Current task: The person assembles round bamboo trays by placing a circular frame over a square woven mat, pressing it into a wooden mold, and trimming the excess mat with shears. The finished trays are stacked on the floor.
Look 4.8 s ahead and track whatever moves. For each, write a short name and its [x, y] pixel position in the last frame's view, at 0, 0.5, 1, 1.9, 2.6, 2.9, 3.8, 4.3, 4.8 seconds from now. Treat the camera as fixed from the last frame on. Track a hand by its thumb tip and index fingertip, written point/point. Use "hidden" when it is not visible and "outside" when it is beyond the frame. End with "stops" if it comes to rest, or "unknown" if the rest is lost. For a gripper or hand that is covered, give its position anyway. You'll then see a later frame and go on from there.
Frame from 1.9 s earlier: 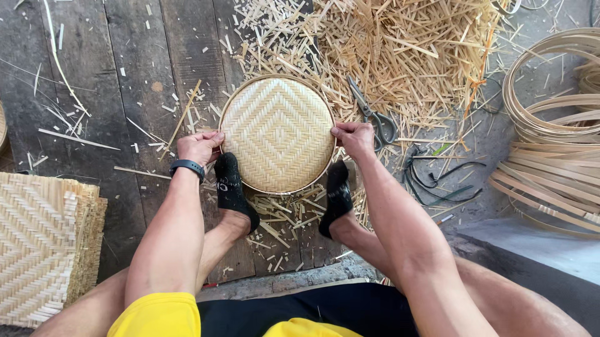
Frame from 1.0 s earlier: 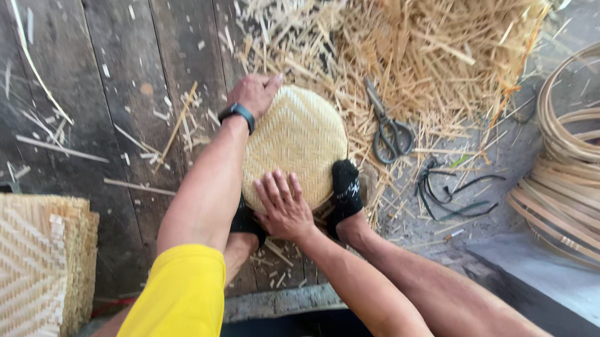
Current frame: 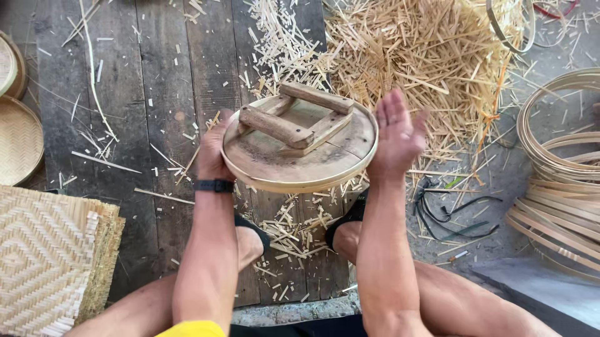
round woven bamboo tray: [300, 150] [288, 164] [289, 167] [289, 167] [289, 167] [292, 172] [287, 181] [293, 168] [294, 160]
round wooden mold: [300, 134] [288, 163] [289, 166] [289, 166] [289, 166] [291, 173] [285, 183] [290, 170] [292, 163]
thin bamboo hoop: [300, 145] [288, 163] [291, 158] [358, 124] [508, 4] hidden hidden hidden hidden
left hand: [214, 114]/[233, 110] [241, 144]/[236, 136] [226, 131]/[236, 135] [285, 172]/[298, 184] [254, 109]/[248, 106] [293, 118]/[288, 126] [237, 193]/[231, 195] [248, 200]/[244, 200] [279, 214]/[274, 216]
right hand: [434, 111]/[393, 108] [338, 145]/[341, 140] [348, 134]/[345, 137] [445, 89]/[420, 88] [487, 61]/[474, 69] [331, 158]/[333, 158] [391, 155]/[383, 158] [340, 177]/[340, 176] [337, 185]/[340, 187]

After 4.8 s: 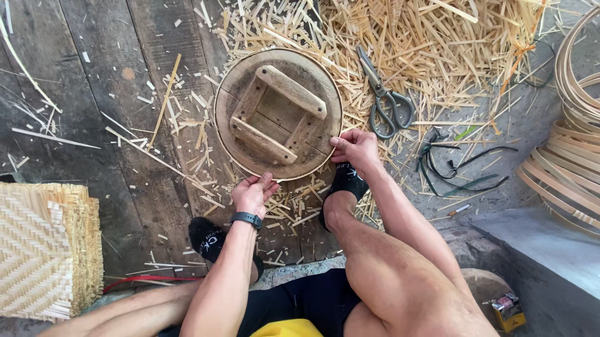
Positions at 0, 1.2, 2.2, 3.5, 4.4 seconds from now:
round woven bamboo tray: [277, 114] [193, 11] outside outside hidden
round wooden mold: [277, 114] [348, 145] [310, 101] [265, 89] hidden
bundle of square woven mats: [36, 249] [36, 249] [36, 249] [40, 145] [42, 143]
square woven bamboo mat: hidden hidden hidden [32, 121] [261, 103]
left hand: [268, 172]/[264, 174] [193, 77]/[197, 70] [106, 200]/[9, 185] [109, 107]/[115, 101] [201, 118]/[165, 115]
right hand: [332, 137]/[336, 139] [374, 142]/[361, 141] [379, 99]/[357, 90] [321, 124]/[312, 134] [319, 123]/[320, 116]

